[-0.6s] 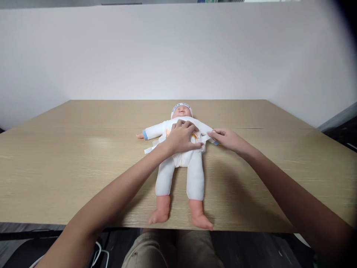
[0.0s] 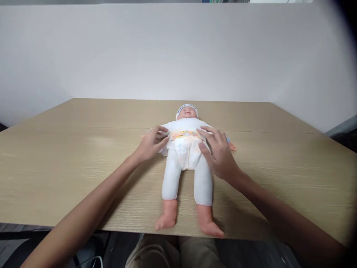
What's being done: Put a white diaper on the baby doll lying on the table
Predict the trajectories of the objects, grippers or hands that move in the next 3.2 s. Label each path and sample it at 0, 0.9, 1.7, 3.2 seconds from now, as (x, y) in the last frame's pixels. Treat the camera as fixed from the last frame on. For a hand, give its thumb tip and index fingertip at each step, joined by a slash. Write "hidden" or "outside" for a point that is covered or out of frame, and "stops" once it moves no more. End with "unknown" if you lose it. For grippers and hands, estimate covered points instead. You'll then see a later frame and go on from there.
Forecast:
left hand: (169, 139)/(167, 134) (182, 127)/(176, 130) (185, 170)/(178, 167) (186, 160)/(183, 158)
right hand: (198, 144)/(194, 133) (181, 130)/(178, 124) (194, 168)/(197, 172) (197, 164)/(198, 166)

